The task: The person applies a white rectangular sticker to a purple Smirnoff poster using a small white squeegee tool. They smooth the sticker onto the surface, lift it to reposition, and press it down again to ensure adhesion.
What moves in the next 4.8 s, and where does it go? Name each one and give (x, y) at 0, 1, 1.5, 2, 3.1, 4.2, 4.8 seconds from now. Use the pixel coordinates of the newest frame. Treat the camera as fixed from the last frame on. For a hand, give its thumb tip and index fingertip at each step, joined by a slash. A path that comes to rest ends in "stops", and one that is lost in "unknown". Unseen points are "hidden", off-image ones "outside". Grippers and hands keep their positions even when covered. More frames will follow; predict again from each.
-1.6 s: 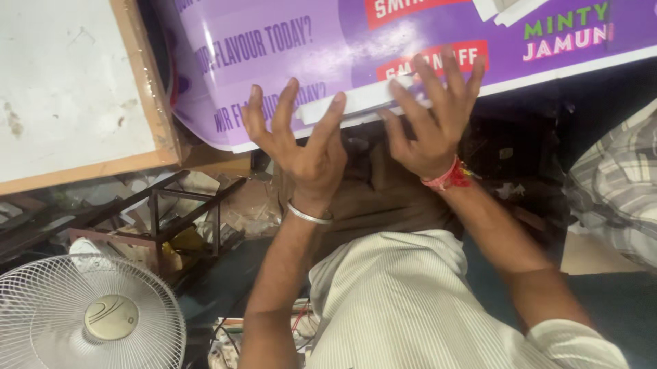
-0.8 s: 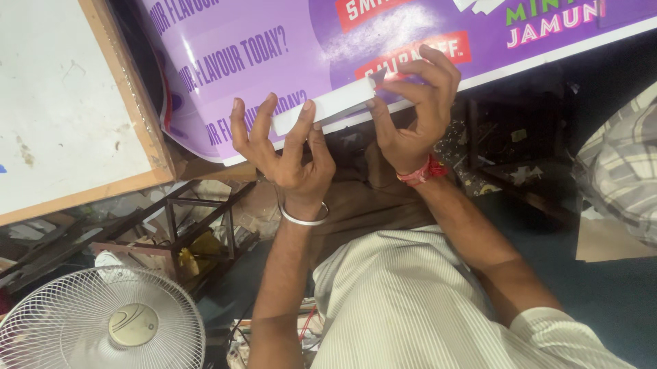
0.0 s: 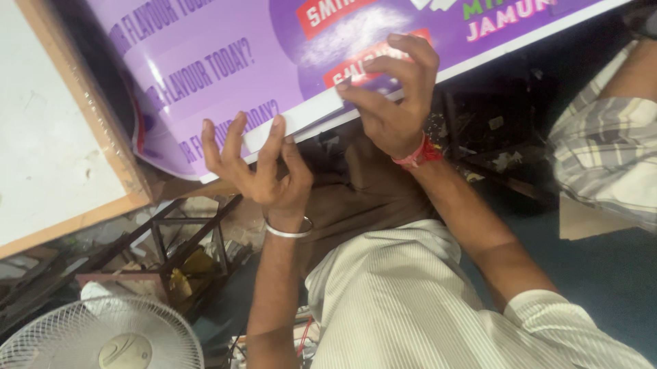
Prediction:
white and grey cardboard box lid with window: (300, 121) (302, 131) (299, 125) (293, 122) (295, 125) (281, 133) (289, 128)
left hand: (284, 136)/(282, 121) (283, 140)/(281, 130) (282, 138)/(281, 124) (284, 137)/(276, 123) (284, 138)/(275, 125) (286, 150)/(242, 142) (291, 145)/(256, 136)
right hand: (338, 90)/(340, 91) (339, 95)/(338, 95) (340, 95)/(341, 93) (319, 131)/(331, 98) (329, 134)/(333, 102) (309, 115)/(310, 114) (322, 114)/(319, 111)

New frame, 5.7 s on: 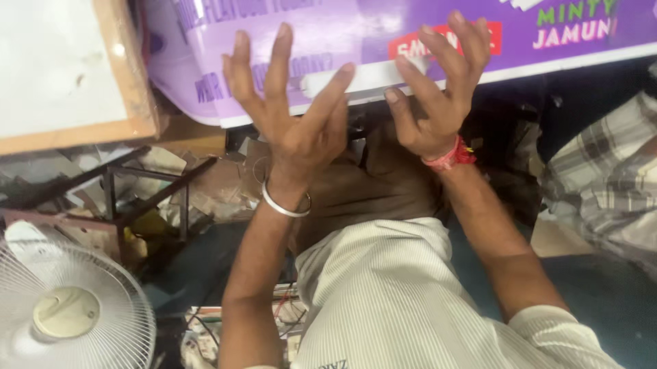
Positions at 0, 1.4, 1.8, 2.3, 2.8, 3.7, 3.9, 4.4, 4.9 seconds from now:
white and grey cardboard box lid with window: (361, 82) (354, 76) (358, 74) (361, 72) (359, 67) (366, 58) (364, 62) (396, 81) (401, 92)
left hand: (340, 80)/(354, 67) (332, 84)/(344, 72) (336, 85)/(342, 71) (334, 82)/(340, 66) (333, 77)/(339, 59) (342, 78)/(331, 59) (327, 69)/(297, 49) (376, 115)/(365, 84) (376, 123)/(368, 99)
right hand: (391, 86)/(401, 67) (405, 86)/(414, 63) (391, 116)/(408, 78) (393, 105)/(422, 57) (393, 102)/(411, 60) (401, 114)/(408, 84) (413, 117)/(413, 84) (424, 106)/(430, 66) (462, 92)/(447, 96)

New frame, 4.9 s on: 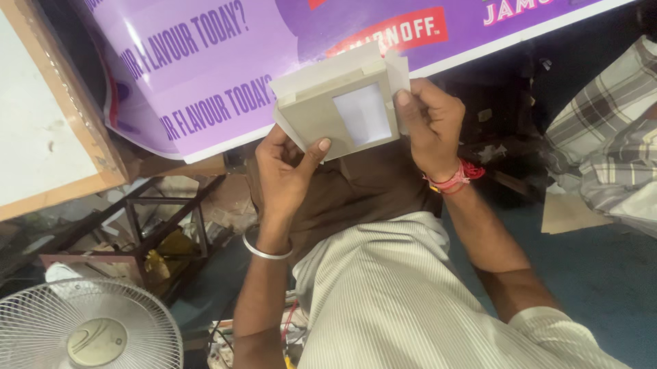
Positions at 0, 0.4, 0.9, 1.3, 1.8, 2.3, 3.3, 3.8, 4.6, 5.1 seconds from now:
white and grey cardboard box lid with window: (342, 106) (334, 112) (343, 150) (360, 154) (329, 124) (343, 140) (342, 154) (318, 130) (318, 130) (324, 127)
left hand: (325, 140)/(315, 117) (320, 140)/(308, 116) (345, 158)/(337, 139) (352, 155)/(351, 143) (343, 135)/(327, 116) (344, 153)/(332, 119) (343, 162)/(332, 126) (307, 138)/(295, 105) (308, 130)/(294, 107) (310, 126)/(298, 107)
right hand: (401, 94)/(392, 98) (411, 152)/(388, 117) (381, 151)/(362, 92) (392, 181)/(375, 92) (362, 172)/(384, 110) (383, 125)/(374, 113) (388, 159)/(384, 131) (389, 170)/(380, 147) (384, 137)/(375, 129) (394, 122)/(382, 119)

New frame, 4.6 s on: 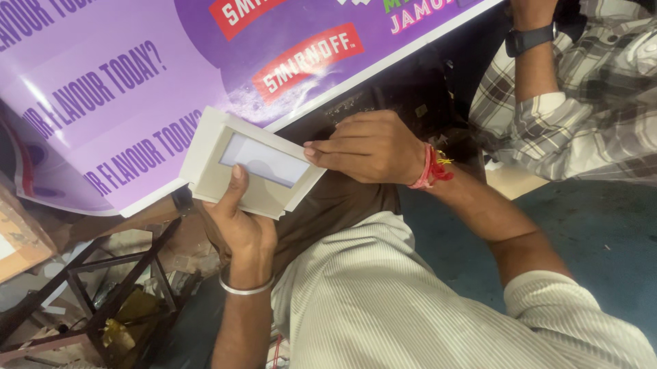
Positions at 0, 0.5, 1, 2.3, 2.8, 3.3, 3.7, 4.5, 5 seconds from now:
white and grey cardboard box lid with window: (251, 164) (256, 160) (254, 161) (302, 166) (301, 176) (296, 174) (297, 166) (298, 157) (295, 154)
left hand: (242, 166)/(222, 144) (242, 162)/(226, 143) (252, 164)/(218, 138) (260, 186)/(246, 166) (265, 191)/(253, 174) (256, 185)/(243, 169) (259, 181)/(245, 163) (266, 184)/(247, 146) (248, 187)/(245, 149)
right hand: (319, 157)/(308, 152) (325, 140)/(312, 141) (336, 159)/(318, 144) (349, 161)/(345, 121) (345, 170)/(337, 131) (332, 160)/(328, 124) (327, 154)/(324, 120) (326, 146)/(319, 115) (322, 141)/(323, 113)

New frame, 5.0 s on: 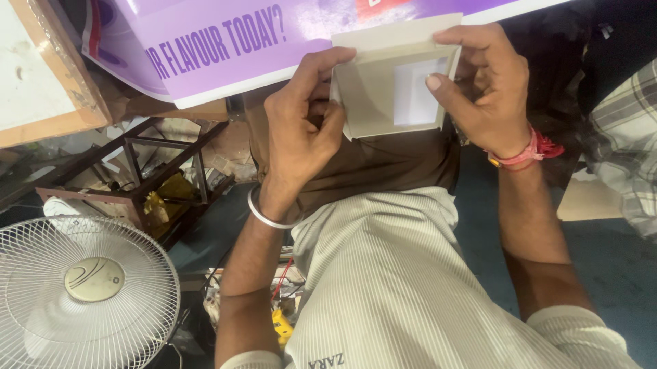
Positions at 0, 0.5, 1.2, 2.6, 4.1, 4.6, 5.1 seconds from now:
white and grey cardboard box lid with window: (394, 80) (412, 84) (402, 77) outside outside outside outside
left hand: (329, 102)/(345, 52) (372, 136)/(370, 68) (317, 64)/(344, 50) outside unknown
right hand: (429, 76)/(447, 40) (438, 70)/(455, 44) (426, 60)/outside (344, 19)/(322, 23) (328, 28)/(319, 29) (293, 86)/(297, 18) (297, 111)/(300, 60)

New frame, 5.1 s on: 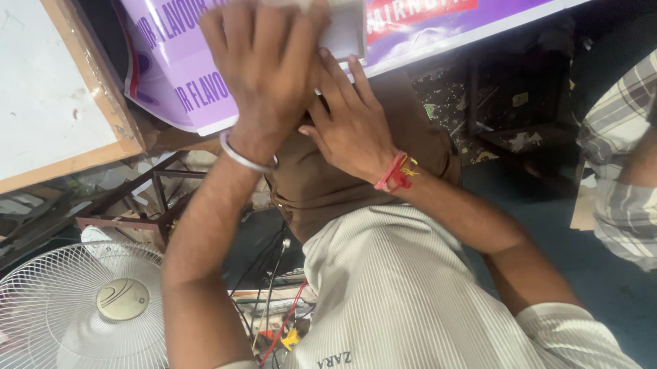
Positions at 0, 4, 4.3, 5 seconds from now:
white and grey cardboard box lid with window: (334, 31) (310, 45) (325, 40) (338, 43)
left hand: (313, 37)/(311, 13) (267, 62)/(256, 53) (276, 72)/(256, 40) (307, 77)/(268, 41)

